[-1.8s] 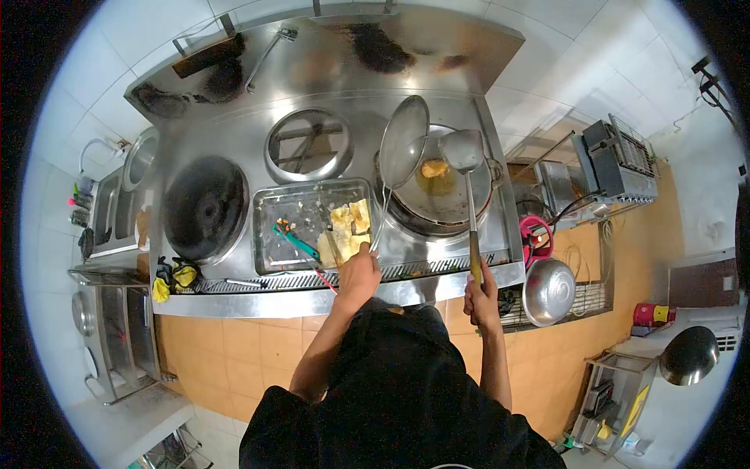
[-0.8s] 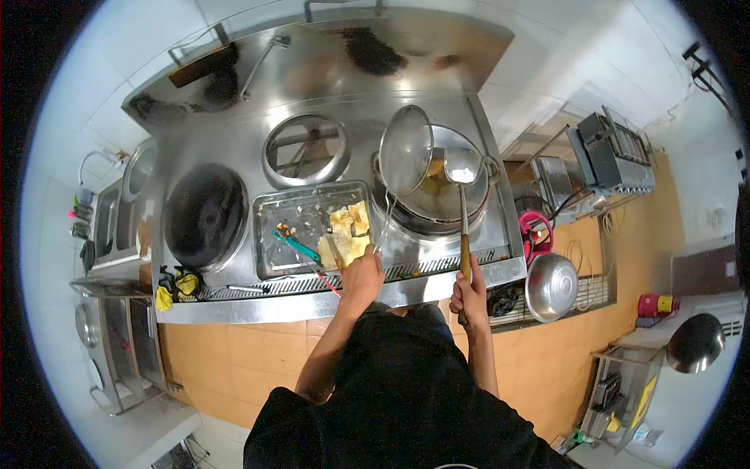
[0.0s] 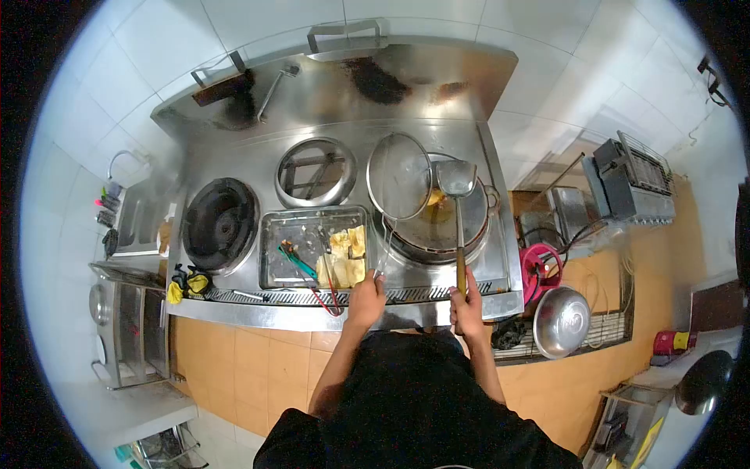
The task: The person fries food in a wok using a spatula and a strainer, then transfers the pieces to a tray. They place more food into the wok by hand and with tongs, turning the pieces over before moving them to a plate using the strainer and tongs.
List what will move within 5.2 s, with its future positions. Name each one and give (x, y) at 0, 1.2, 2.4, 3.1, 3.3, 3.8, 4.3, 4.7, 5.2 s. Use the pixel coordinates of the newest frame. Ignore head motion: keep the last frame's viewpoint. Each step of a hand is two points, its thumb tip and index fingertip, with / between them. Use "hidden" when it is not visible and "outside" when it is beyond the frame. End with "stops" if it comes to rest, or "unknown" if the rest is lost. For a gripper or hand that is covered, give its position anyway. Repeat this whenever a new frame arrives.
wire mesh strainer: (398, 177) (420, 179) (407, 186) (399, 189) (398, 191) (400, 190) (392, 189) stops
metal spatula with wooden handle: (459, 229) (477, 239) (468, 232) stops
left hand: (381, 278)/(376, 276) (400, 274)/(395, 274) (397, 277)/(388, 273) (390, 278)/(381, 276) (390, 278)/(382, 277) (389, 278)/(379, 274) (385, 278)/(376, 277) stops
right hand: (453, 288)/(468, 266) (473, 280)/(483, 256) (468, 285)/(478, 262) (476, 279)/(483, 259) stops

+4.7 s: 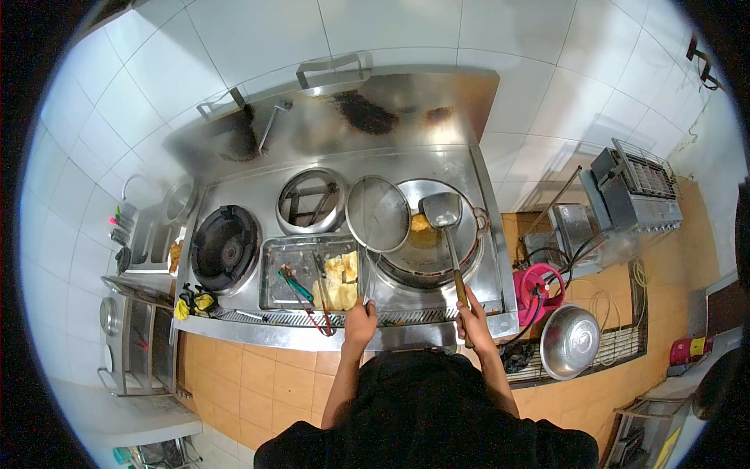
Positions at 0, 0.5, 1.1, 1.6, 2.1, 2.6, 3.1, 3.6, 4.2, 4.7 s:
metal spatula with wooden handle: (452, 254) (454, 253) (443, 260) (434, 266) (431, 272) stops
left hand: (371, 299)/(366, 302) (369, 296)/(364, 298) (364, 296)/(359, 299) (350, 299)/(347, 299) stops

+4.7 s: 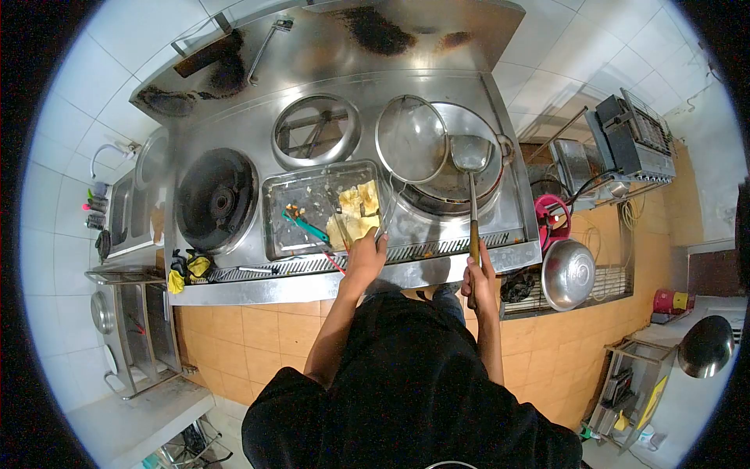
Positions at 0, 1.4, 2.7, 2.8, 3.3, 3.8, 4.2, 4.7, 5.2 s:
wire mesh strainer: (411, 140) (412, 140) (416, 109) (418, 111) (427, 118) (438, 123) (433, 120) (414, 101) (411, 106)
metal spatula with wooden handle: (473, 202) (472, 204) (498, 200) (498, 196) (498, 177) (483, 167) (490, 173) (485, 153) (495, 165)
golden fried food piece: (442, 148) (442, 148) (442, 148) (442, 148) (442, 148) (444, 147) (448, 152) (432, 137) (454, 158)
left hand: (383, 234)/(376, 230) (384, 234)/(376, 230) (363, 183)/(360, 179) (364, 183)/(361, 178) (373, 182)/(369, 180) (376, 182)/(374, 180) (371, 186)/(371, 182) (356, 190)/(356, 180) (361, 195)/(360, 190)
right hand: (469, 256)/(479, 239) (469, 258)/(480, 241) (540, 226)/(530, 217) (548, 215)/(534, 199) (554, 169)/(550, 175) (534, 172)/(535, 175) (544, 172)/(538, 177) (541, 156)/(535, 161) (554, 193)/(544, 175)

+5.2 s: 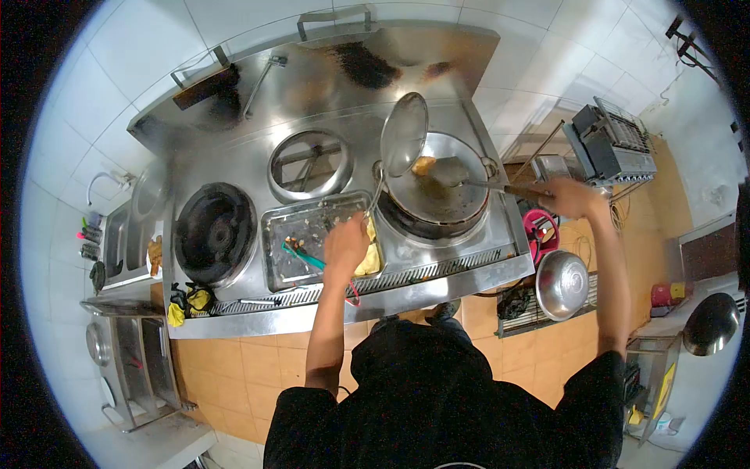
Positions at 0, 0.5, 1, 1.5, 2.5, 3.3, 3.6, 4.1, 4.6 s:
wire mesh strainer: (403, 136) (392, 132) (416, 139) (414, 149) (411, 152) (431, 146) (430, 147) (419, 143) (418, 138)
metal spatula with wooden handle: (484, 184) (466, 208) (474, 210) (484, 213) (471, 217) (442, 222) (444, 224) (434, 217) (439, 213)
left hand: (362, 222)/(360, 218) (374, 226)/(370, 226) (383, 219)/(380, 217) (382, 235)/(378, 233) (380, 238)/(376, 239) (394, 239)/(392, 242) (383, 232)/(381, 231) (376, 226)/(374, 224) (377, 220)/(376, 220)
right hand: (540, 203)/(530, 188) (502, 271)/(503, 256) (500, 278)/(501, 262) (503, 279)/(503, 263) (489, 279)/(491, 265) (450, 300)/(455, 280) (448, 293)/(453, 272) (439, 287)/(441, 269) (448, 282)/(450, 262)

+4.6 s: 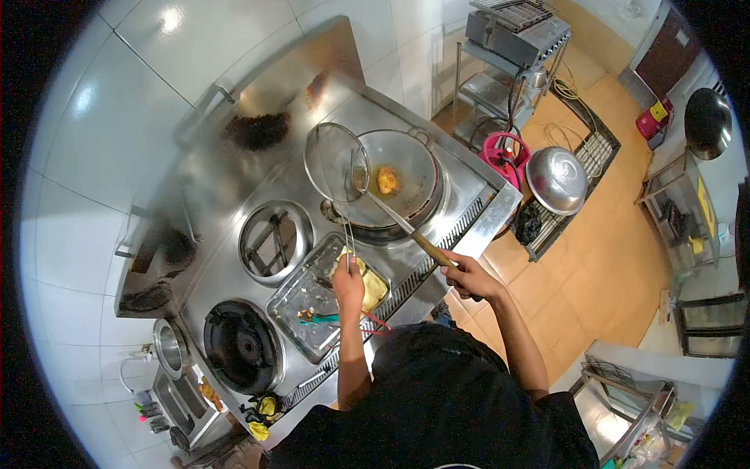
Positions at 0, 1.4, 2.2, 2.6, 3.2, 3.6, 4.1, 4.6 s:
wire mesh strainer: (336, 163) (327, 159) (346, 170) (350, 171) (353, 173) (347, 176) stops
metal spatula with wooden handle: (396, 217) (427, 196) (428, 198) (430, 200) (434, 193) (428, 195) stops
right hand: (443, 270)/(436, 249) (467, 250)/(465, 230) (459, 249)/(462, 227) (461, 251)/(463, 229) (466, 243)/(467, 222) (461, 240)/(462, 221) stops

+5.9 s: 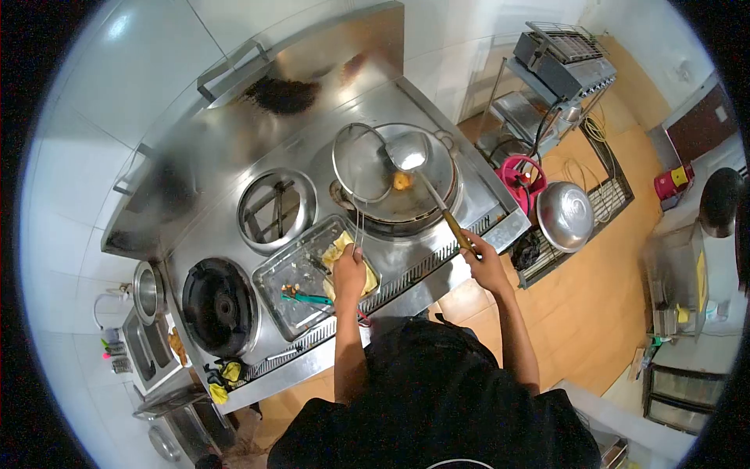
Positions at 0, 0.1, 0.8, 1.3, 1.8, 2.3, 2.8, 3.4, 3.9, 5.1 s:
metal spatula with wooden handle: (436, 196) (436, 196) (441, 188) (441, 179) (439, 174) (438, 179) (441, 176) (442, 177) (435, 181) (454, 178)
left hand: (358, 248)/(355, 244) (358, 248)/(355, 245) (363, 251)/(362, 251) (375, 249)/(372, 247) (375, 249)/(372, 251) (373, 251)/(372, 255) (377, 251)/(375, 254) (386, 249)/(385, 254) stops
right hand: (462, 250)/(463, 231) (462, 250)/(463, 233) (469, 241)/(467, 224) (483, 227)/(478, 209) (480, 228)/(475, 211) (480, 231)/(474, 213) (483, 227)/(476, 208) (485, 229)/(479, 211) (480, 232)/(473, 215) (494, 230)/(488, 210)

